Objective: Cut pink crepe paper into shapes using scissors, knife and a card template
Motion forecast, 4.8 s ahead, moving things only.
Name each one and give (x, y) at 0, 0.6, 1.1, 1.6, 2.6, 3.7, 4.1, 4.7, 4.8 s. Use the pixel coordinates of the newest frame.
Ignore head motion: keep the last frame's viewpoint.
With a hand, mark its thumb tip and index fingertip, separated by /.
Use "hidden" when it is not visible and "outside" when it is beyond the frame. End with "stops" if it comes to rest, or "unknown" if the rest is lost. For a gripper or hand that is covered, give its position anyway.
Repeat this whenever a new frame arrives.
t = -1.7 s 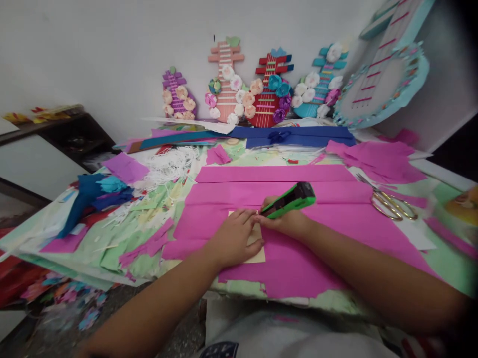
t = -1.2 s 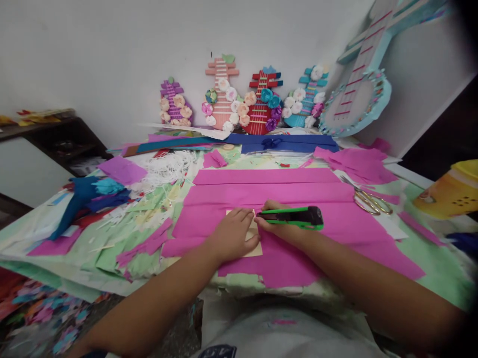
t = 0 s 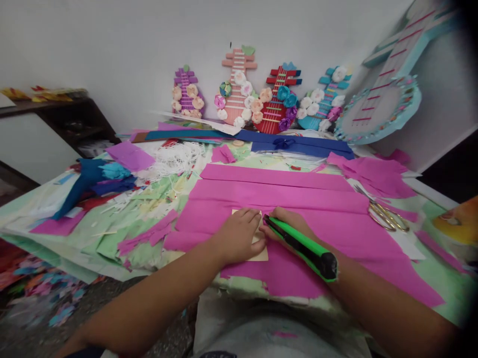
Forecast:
green and black utility knife: (300, 245) (300, 246) (302, 249) (311, 254) (304, 256) (315, 260) (321, 255) (321, 263) (316, 270)

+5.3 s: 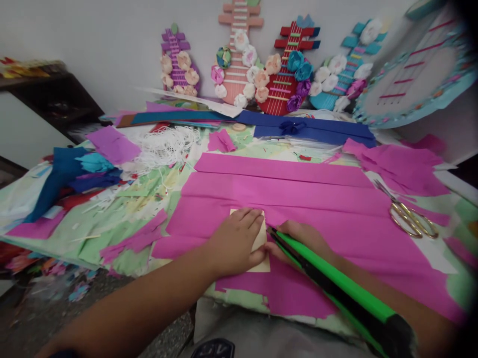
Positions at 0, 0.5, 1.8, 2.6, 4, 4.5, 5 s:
green and black utility knife: (340, 290) (336, 278) (348, 292) (338, 285) (325, 300) (326, 300) (320, 289)
right hand: (270, 244)/(280, 244) (269, 240)/(282, 241) (272, 243)/(283, 245) (271, 242)/(283, 247) (268, 255)/(281, 254) (269, 253)/(284, 254) (267, 251)/(281, 251)

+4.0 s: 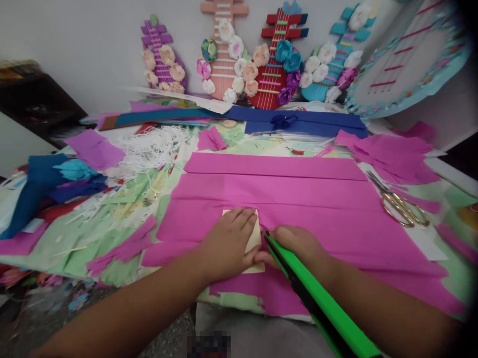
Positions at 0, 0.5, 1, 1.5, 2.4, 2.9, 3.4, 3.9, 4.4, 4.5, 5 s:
green and black utility knife: (319, 299) (320, 300) (314, 288) (307, 285) (335, 264) (326, 302) (341, 291) (334, 293) (343, 281) (345, 280) (346, 297)
right hand: (261, 257)/(274, 254) (263, 254)/(278, 254) (260, 252)/(275, 251) (260, 254)/(273, 251) (269, 243)/(283, 244) (264, 251)/(276, 254) (265, 247)/(280, 249) (263, 247)/(277, 251) (264, 249)/(281, 247) (264, 248)/(280, 246) (267, 247)/(279, 251)

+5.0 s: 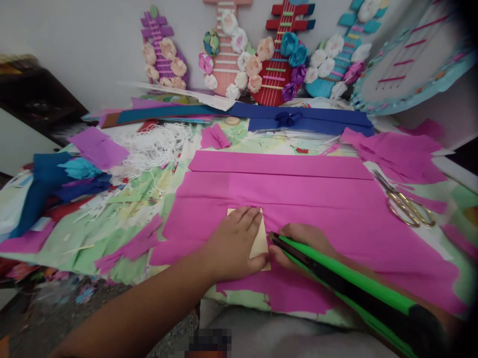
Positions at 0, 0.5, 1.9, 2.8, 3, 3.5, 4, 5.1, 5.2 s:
green and black utility knife: (353, 297) (326, 301) (357, 295) (333, 207) (326, 208) (313, 197) (297, 194) stops
right hand: (274, 246)/(285, 250) (268, 249)/(280, 255) (273, 246)/(284, 252) (278, 231)/(286, 235) (275, 228)/(277, 225) (272, 221)/(276, 223) (268, 222)/(276, 224) (266, 222)/(273, 229) (266, 223)/(274, 231)

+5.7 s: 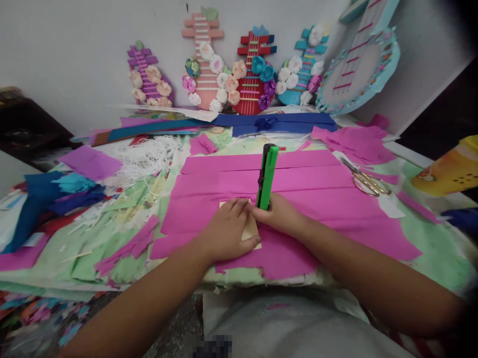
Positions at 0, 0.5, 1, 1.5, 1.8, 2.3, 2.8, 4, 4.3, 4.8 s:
green and black utility knife: (267, 179) (286, 184) (288, 201) (289, 192) (294, 184) (290, 194) (295, 181) (288, 184) (285, 192) (283, 181)
right hand: (252, 209)/(257, 211) (255, 211)/(267, 213) (255, 221)/(264, 221) (257, 216)/(267, 217) (257, 212)/(271, 212) (257, 220)/(268, 220) (257, 209)/(270, 213) (257, 215)/(269, 218) (256, 221)/(265, 221) (256, 215)/(264, 216)

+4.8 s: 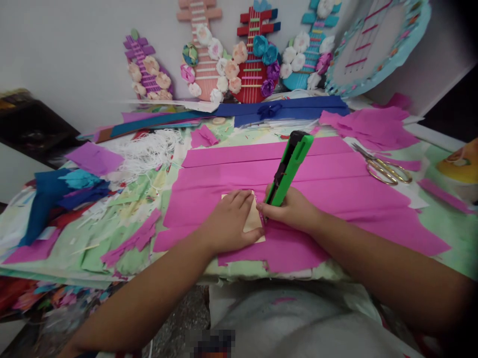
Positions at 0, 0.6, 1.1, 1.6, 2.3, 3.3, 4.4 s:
green and black utility knife: (288, 170) (291, 167) (284, 177) (279, 178) (284, 173) (284, 182) (288, 170)
right hand: (258, 206)/(268, 208) (260, 202)/(271, 204) (261, 214)/(269, 212) (257, 214)/(264, 213) (260, 211)/(262, 211) (260, 219)/(265, 217) (261, 211)/(260, 208)

